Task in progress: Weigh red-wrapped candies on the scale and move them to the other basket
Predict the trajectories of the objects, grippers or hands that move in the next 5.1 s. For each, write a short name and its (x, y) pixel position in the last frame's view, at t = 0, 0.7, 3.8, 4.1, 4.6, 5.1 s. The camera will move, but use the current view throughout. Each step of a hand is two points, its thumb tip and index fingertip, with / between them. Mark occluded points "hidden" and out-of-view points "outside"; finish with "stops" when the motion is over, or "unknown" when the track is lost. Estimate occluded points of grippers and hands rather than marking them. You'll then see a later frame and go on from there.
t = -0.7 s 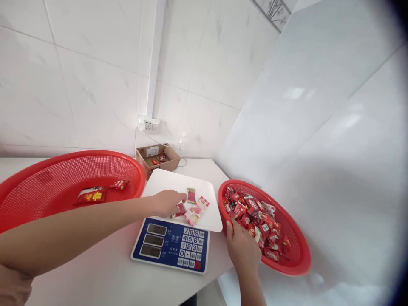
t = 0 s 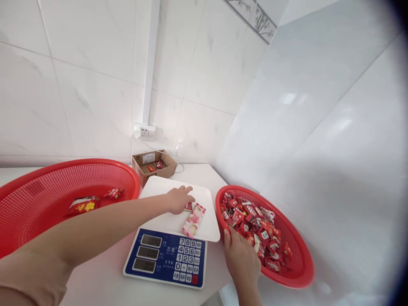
long pink candy packet: (194, 219) (201, 221) (90, 195) stops
small red candy: (188, 207) hidden (87, 215) stops
left hand: (189, 210)/(194, 202) (204, 223)/(202, 211) (135, 230)/(144, 206) unknown
right hand: (228, 232)/(229, 228) (228, 231)/(229, 228) (218, 197)/(216, 186) (241, 223)/(247, 206) (267, 226)/(266, 220) (225, 198)/(225, 193)

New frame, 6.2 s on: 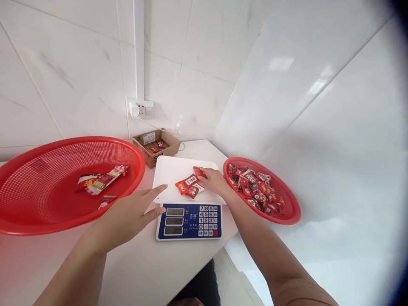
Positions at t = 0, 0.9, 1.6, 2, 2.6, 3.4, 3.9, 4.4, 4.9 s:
red candy with round white logo: hidden hidden hidden hidden hidden hidden hidden (262, 180) (213, 163)
left hand: (163, 205)/(165, 186) (163, 206)/(165, 186) (163, 205)/(165, 186) (163, 205)/(165, 186) (163, 207)/(164, 188) (157, 197)/(157, 182) unknown
right hand: (199, 176)/(198, 168) (213, 172)/(210, 173) (206, 186)/(194, 171) (205, 188)/(193, 179) (196, 198)/(189, 190) (247, 199)/(248, 195) (249, 193)/(249, 196) (262, 186)/(261, 186) (217, 171)/(215, 172)

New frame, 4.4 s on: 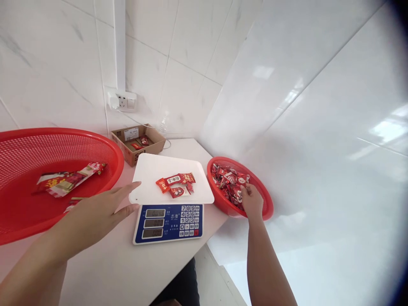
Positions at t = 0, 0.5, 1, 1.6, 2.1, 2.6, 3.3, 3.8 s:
red candy with round white logo: (242, 180) (197, 163) (231, 180) (228, 181) (219, 182) (217, 184) (198, 191) (198, 191)
right hand: (241, 186)/(241, 185) (199, 171)/(198, 172) (228, 187)/(230, 189) (225, 188)/(225, 189) (223, 189)/(222, 188) (223, 189)/(221, 192) (217, 190)/(215, 185) (223, 192)/(221, 192)

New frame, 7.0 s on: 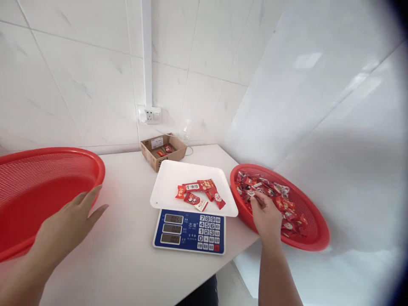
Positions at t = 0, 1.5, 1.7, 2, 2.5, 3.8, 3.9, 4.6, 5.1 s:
red candy with white rectangular label: (192, 186) (136, 168) (121, 181) (100, 198) stops
red and white candy packet: (196, 201) (196, 201) (196, 201) (196, 201) (202, 192) (123, 194) stops
red candy with round white logo: (219, 200) (219, 200) (219, 200) (219, 200) (219, 200) (217, 198) (218, 198) (102, 209) (102, 209)
small dark red candy: (256, 197) (253, 197) (252, 197) (252, 197) (252, 197) (204, 192) stops
left hand: (106, 207)/(105, 185) (136, 166)/(132, 173) (129, 182)/(127, 174) (189, 210)/(194, 187) (207, 199)/(210, 181) (141, 204)/(145, 194) (144, 204)/(146, 192) (152, 228)/(161, 204) (152, 227)/(160, 207)
right hand: (252, 197)/(253, 192) (253, 199)/(251, 193) (252, 199)/(250, 193) (252, 199)/(250, 193) (252, 199)/(249, 194) (217, 204)/(216, 193) (218, 204)/(216, 192) (140, 190)/(139, 173) (203, 192)/(203, 186)

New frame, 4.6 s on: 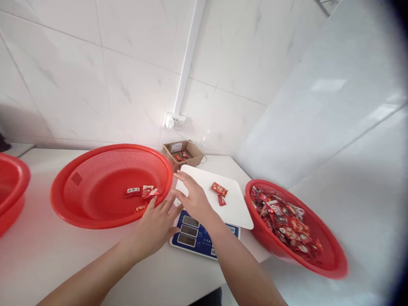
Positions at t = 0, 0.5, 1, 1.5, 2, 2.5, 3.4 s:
red candy with gold print: (219, 189) (219, 189) (219, 189) (219, 189) (219, 189) (219, 189) (182, 208)
small dark red candy: (222, 200) (223, 198) (189, 202) (178, 208) (178, 209) (158, 189) hidden
left hand: (175, 225)/(184, 205) (177, 224)/(183, 207) (184, 215)/(185, 197) (176, 197)/(173, 212) (176, 198)/(171, 210) (155, 184)/(156, 184) (180, 202)/(179, 192)
right hand: (173, 188)/(172, 173) (221, 200)/(220, 194) (191, 200)/(188, 193) (183, 197)/(188, 213) (184, 198)/(187, 215) (200, 189)/(198, 199) (186, 217)/(181, 194)

